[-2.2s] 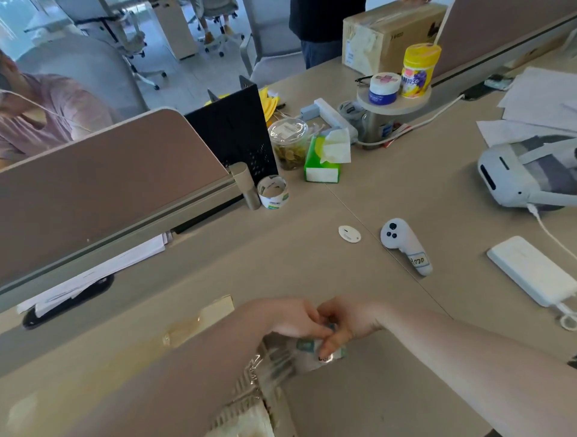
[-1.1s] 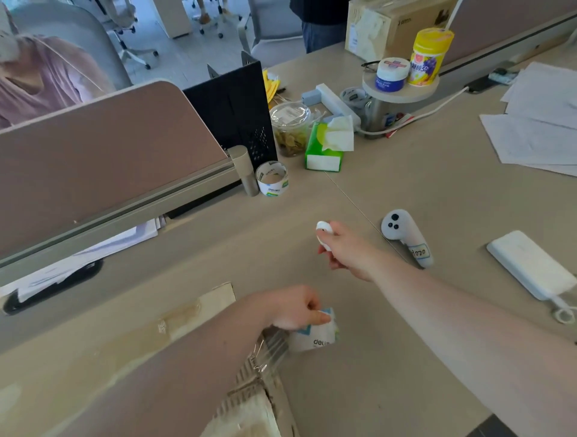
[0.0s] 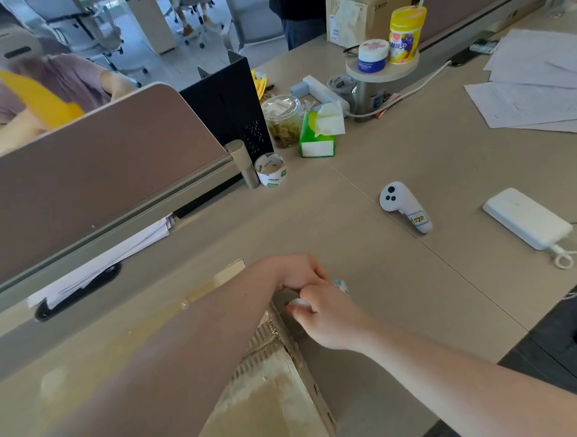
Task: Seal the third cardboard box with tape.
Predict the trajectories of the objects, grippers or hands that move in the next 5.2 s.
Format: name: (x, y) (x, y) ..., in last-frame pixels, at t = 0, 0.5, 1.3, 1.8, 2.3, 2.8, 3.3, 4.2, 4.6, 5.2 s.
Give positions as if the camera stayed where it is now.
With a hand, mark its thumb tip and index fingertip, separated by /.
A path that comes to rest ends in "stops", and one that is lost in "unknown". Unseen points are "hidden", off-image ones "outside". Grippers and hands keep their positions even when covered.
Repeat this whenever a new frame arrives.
roll of clear packing tape: (334, 290) (331, 289) (332, 292) (329, 291) (317, 268) (314, 263) (312, 251) (252, 173) (246, 176) (239, 173)
small white oval cutter: (299, 305) (305, 301) (322, 353) (350, 290) (337, 231) (342, 204) stops
left hand: (334, 289)/(329, 297) (330, 289)/(331, 296) (337, 279)/(331, 286) (337, 277)/(333, 286) (323, 258)/(320, 263) (323, 252)/(314, 260) (295, 235)/(294, 223) (224, 158)/(229, 150) (209, 180)/(216, 178) (208, 190)/(216, 190)
right hand: (292, 303)/(314, 319) (297, 299)/(315, 317) (312, 350)/(330, 361) (338, 291)/(350, 303) (336, 232)/(344, 239) (318, 237)/(302, 240) (302, 243)/(287, 223) (244, 155)/(241, 158) (240, 152)/(240, 152) (226, 150)/(241, 152)

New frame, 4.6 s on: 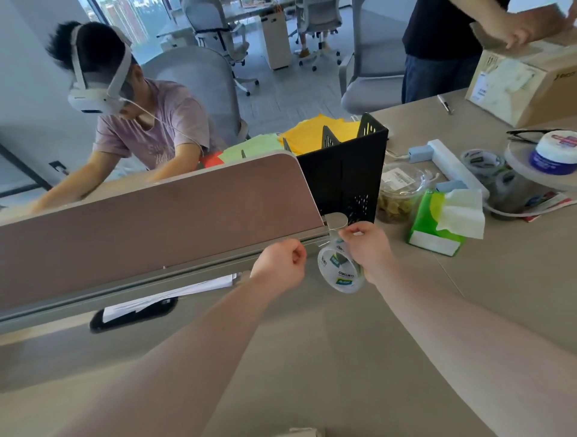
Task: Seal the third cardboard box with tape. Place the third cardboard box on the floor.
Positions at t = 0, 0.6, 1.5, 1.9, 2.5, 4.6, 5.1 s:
roll of clear packing tape: (341, 267) (335, 262) (329, 276) (323, 316) (323, 316) hidden hidden
large worn cardboard box: (302, 433) (302, 433) (302, 433) (302, 433) outside hidden hidden
left hand: (297, 257)/(305, 258) (291, 267)/(300, 271) (263, 301)/(272, 308) outside/(202, 408) outside unknown
right hand: (340, 230)/(341, 233) (325, 225)/(343, 233) (335, 243)/(340, 247) outside outside unknown

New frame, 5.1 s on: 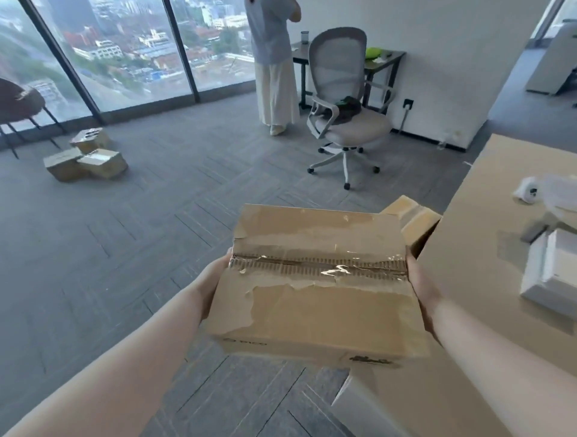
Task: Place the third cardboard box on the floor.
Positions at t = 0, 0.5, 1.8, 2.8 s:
large worn cardboard box: hidden (311, 226) (354, 261) (364, 287)

